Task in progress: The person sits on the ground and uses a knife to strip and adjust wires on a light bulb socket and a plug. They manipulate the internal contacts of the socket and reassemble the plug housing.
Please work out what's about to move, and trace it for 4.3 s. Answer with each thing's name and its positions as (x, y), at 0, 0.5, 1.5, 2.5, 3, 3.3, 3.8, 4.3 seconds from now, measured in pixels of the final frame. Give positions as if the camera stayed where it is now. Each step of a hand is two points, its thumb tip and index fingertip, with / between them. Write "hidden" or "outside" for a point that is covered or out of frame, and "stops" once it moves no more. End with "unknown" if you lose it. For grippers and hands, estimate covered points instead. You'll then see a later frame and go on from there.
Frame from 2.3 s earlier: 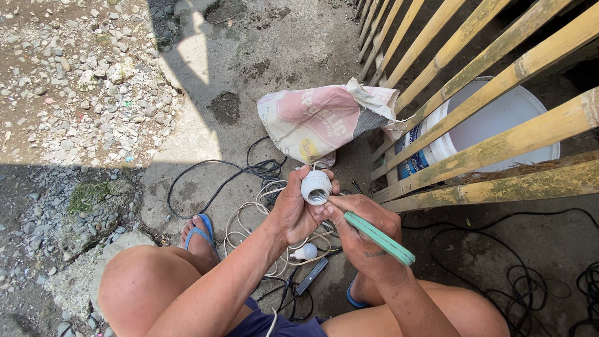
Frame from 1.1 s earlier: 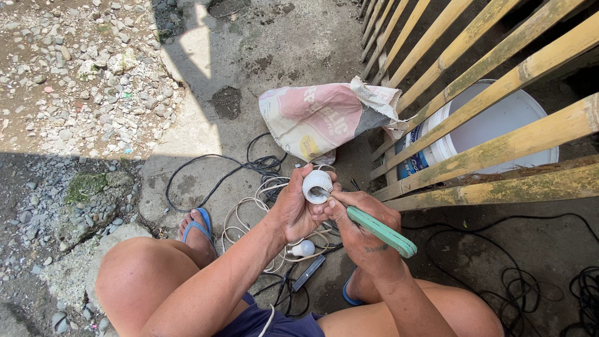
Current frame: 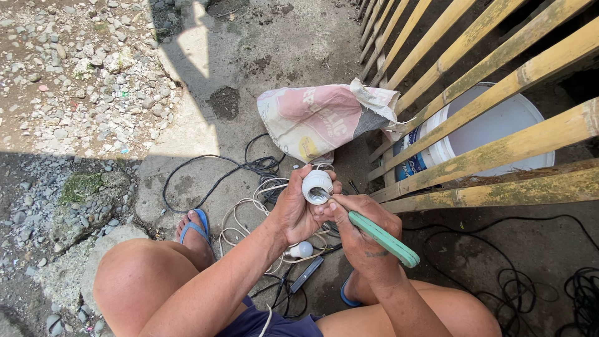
knife with green handle: (365, 227) (369, 219) (358, 228) (391, 193) (394, 191) (397, 192) (394, 201) (392, 205)
right hand: (333, 205)/(336, 195) (334, 203)/(334, 194) (327, 205)/(329, 193) (382, 182)/(374, 182) (383, 178)/(378, 181) (382, 180)/(380, 183) (379, 193)/(367, 189) (369, 198)/(359, 198)

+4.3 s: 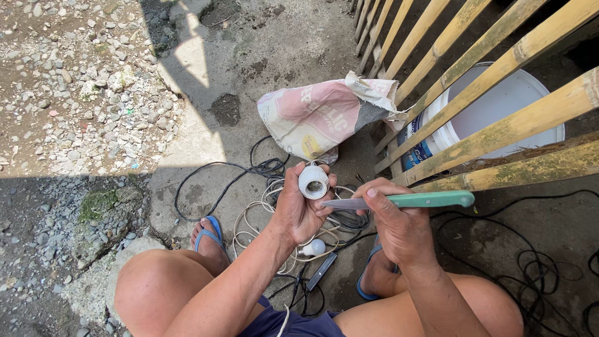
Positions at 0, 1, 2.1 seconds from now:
knife with green handle: (393, 201) (367, 231) (394, 241)
left hand: (301, 163)/(325, 171) (307, 168)/(332, 181) (302, 167)/(326, 182)
right hand: (369, 196)/(359, 196) (333, 211)/(337, 199) (354, 220)/(359, 209)

